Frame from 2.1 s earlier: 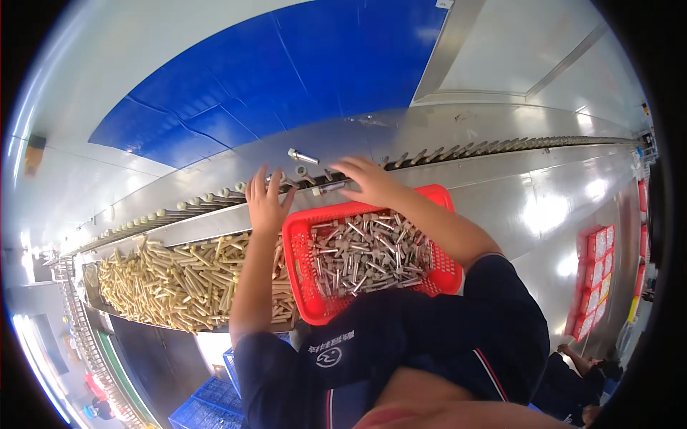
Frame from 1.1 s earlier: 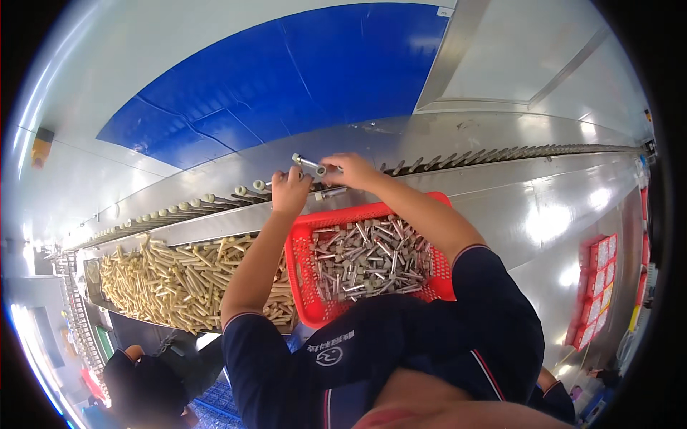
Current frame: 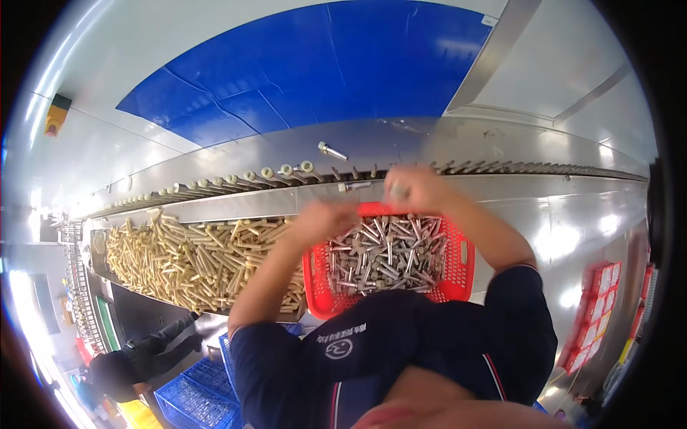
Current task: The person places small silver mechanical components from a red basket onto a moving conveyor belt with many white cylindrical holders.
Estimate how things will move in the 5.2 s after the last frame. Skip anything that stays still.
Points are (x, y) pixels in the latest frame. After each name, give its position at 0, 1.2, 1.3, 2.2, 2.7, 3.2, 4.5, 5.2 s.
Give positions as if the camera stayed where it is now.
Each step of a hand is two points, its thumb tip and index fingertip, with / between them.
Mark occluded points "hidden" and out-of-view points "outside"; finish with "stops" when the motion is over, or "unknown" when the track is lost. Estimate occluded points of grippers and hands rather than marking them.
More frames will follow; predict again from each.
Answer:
large silver component with wide shiny cap: hidden hidden (245, 173) (245, 173) (245, 173) (393, 158) (501, 216) (507, 217)
left hand: (353, 224)/(354, 210) (383, 169)/(373, 158) (378, 230)/(383, 211) (383, 240)/(373, 233) (349, 176)/(343, 164) (370, 252)/(368, 243) (405, 158)/(395, 153) (408, 201)/(409, 177)
right hand: (386, 204)/(384, 190) (419, 258)/(409, 246) (413, 247)/(406, 232) (385, 142)/(397, 140) (401, 252)/(394, 237) (387, 170)/(390, 170) (468, 213)/(468, 213) (473, 220)/(473, 219)

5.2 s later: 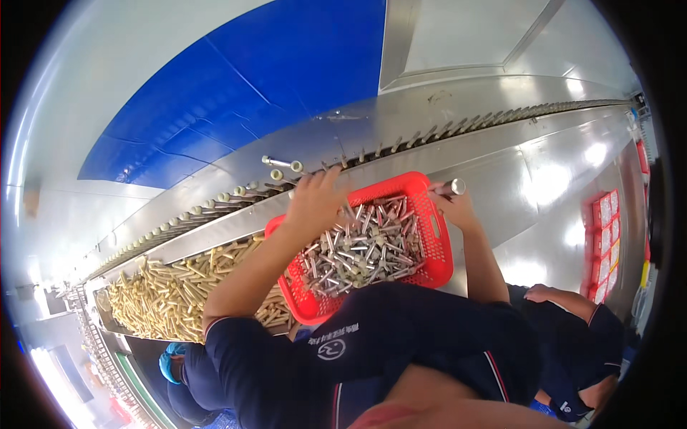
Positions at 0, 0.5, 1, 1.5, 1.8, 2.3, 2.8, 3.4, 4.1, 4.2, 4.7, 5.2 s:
large silver component with wide shiny cap: (451, 188) (456, 195) (450, 196) (443, 199) (436, 197) (437, 196) (431, 196) (426, 198) (436, 200) (449, 199) (436, 198) (465, 206)
left hand: (349, 196)/(344, 172) (343, 193)/(343, 167) (327, 192)/(313, 176) (332, 167)/(324, 159) (315, 166)/(307, 158) (320, 175)/(312, 161) (316, 173)/(310, 150) (313, 183)/(302, 161) (314, 176)/(302, 169) (325, 191)/(314, 178) (405, 343)/(364, 316) (365, 153)/(357, 142)
right hand: (430, 194)/(430, 193) (435, 199)/(436, 198) (432, 201)/(433, 199) (432, 200)/(432, 198) (429, 194)/(429, 193) (429, 198)/(429, 196) (424, 196)/(425, 194) (418, 203)/(421, 201) (419, 204)/(419, 200) (428, 205)/(427, 201) (425, 206)/(426, 205) (446, 213)/(447, 213)

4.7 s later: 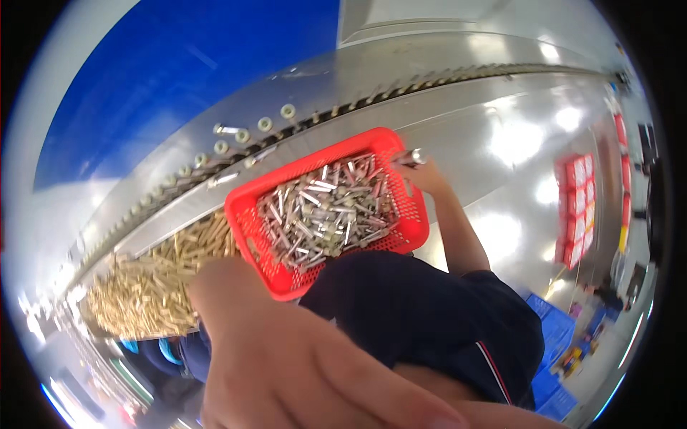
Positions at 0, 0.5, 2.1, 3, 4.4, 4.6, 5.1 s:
large silver component with wide shiny cap: (411, 159) (444, 166) (453, 150) (448, 172) (503, 119) stops
left hand: (400, 380)/(342, 343) (329, 112)/(320, 101) (374, 93)/(366, 79) (387, 110)/(379, 106) (394, 96)/(394, 76) (404, 73)/(395, 64) (413, 92)/(407, 74)
right hand: (399, 167)/(399, 165) (422, 174)/(422, 173) (438, 160)/(439, 163) (435, 180)/(436, 181) (432, 79)/(434, 62) (441, 74)/(442, 64) (436, 64)/(445, 63)

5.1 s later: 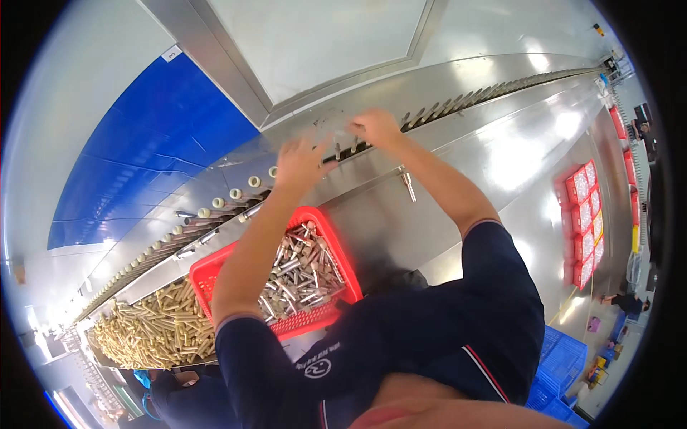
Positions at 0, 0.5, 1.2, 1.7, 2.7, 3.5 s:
left hand: (322, 166)/(315, 148) (275, 225)/(261, 202) (269, 200)/(258, 177) (306, 148)/(305, 145) (274, 202)/(262, 181) (255, 194)/(244, 188)
right hand: (346, 129)/(358, 123) (305, 219)/(301, 203) (310, 183)/(313, 161) (316, 270)/(320, 263) (286, 188)/(284, 171) (260, 184)/(260, 168)

